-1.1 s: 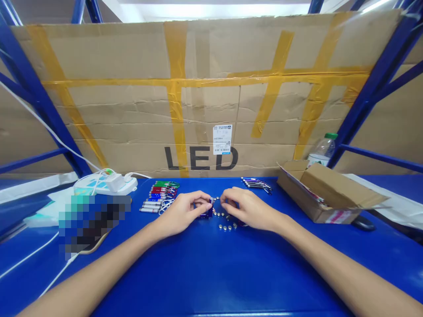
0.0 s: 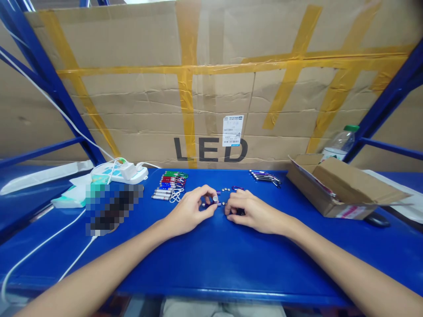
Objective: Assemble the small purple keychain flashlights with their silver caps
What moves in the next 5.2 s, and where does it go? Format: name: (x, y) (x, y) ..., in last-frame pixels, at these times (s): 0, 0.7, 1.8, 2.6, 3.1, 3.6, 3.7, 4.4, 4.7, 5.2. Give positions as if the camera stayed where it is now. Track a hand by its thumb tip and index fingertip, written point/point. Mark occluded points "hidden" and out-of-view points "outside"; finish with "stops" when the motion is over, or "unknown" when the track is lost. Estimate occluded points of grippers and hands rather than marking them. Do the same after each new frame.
purple flashlight body: (210, 202) (214, 205) (212, 203) (214, 205) (215, 205) (215, 206) (215, 206) (217, 208) (218, 209) (218, 212)
left hand: (216, 206)/(217, 200) (215, 210)/(223, 206) (218, 207)/(223, 206) (216, 208)/(224, 206) (218, 209)/(225, 203) (219, 212)/(222, 206) (219, 212)/(221, 207) (221, 214)/(224, 209) (222, 215)/(225, 210) (225, 219)/(224, 213)
right hand: (229, 216)/(230, 217) (231, 218)/(231, 217) (230, 220)/(228, 219) (232, 220)/(229, 217) (230, 220)/(225, 219) (229, 218)/(229, 220) (230, 218)/(229, 220) (229, 203)/(230, 202) (228, 203)/(228, 203) (225, 207)/(221, 193)

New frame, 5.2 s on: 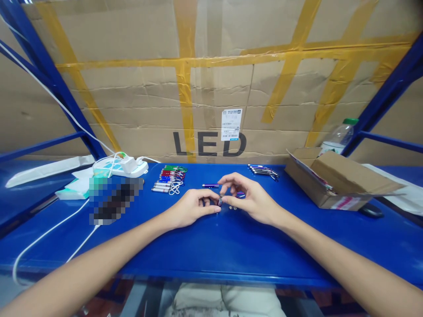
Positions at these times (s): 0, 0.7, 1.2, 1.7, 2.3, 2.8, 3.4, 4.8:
right hand: (222, 197)/(219, 184) (222, 200)/(216, 186) (219, 202)/(214, 186) (220, 201)/(216, 191) (221, 202)/(215, 192) (234, 197)/(232, 199) (232, 208)/(232, 211) (223, 193)/(218, 188)

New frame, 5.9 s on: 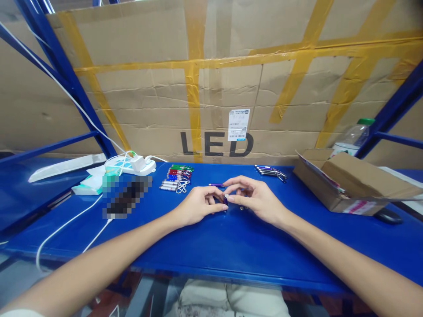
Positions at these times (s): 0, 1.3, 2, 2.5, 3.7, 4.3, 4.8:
silver button battery: hidden hidden hidden hidden hidden (240, 199) (230, 198)
right hand: (227, 196)/(224, 186) (240, 183)/(234, 178) (241, 207)/(238, 208) (237, 209)/(235, 210) (240, 209)/(234, 207) (242, 192)/(235, 186) (235, 200)/(227, 190)

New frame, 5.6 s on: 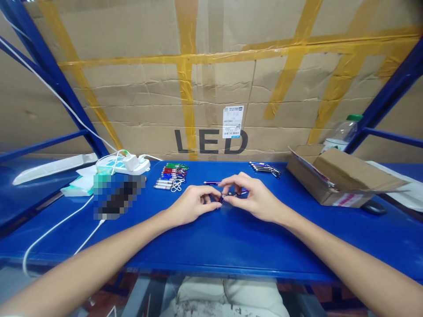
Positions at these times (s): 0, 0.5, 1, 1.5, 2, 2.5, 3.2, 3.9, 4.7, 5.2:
purple flashlight body: (218, 199) (218, 198) (219, 198) (219, 196) (218, 196) (216, 196) (217, 195) (217, 197) (215, 191) (213, 194)
silver flashlight cap: hidden hidden (231, 198) (225, 192) stops
left hand: (222, 204)/(223, 200) (219, 202)/(222, 198) (219, 202)/(222, 197) (218, 201)/(222, 197) (221, 199)/(220, 198) (218, 199)/(219, 195) (219, 197)/(217, 193) (218, 195)/(214, 197) (218, 193)/(217, 191) (220, 196)/(217, 193)
right hand: (226, 197)/(220, 187) (239, 196)/(233, 195) (234, 198)/(232, 201) (228, 190)/(227, 192) (227, 193)/(227, 196) (224, 195)/(225, 194) (221, 193)/(227, 194) (219, 190)/(230, 203) (222, 187)/(225, 191) (224, 192)/(227, 198)

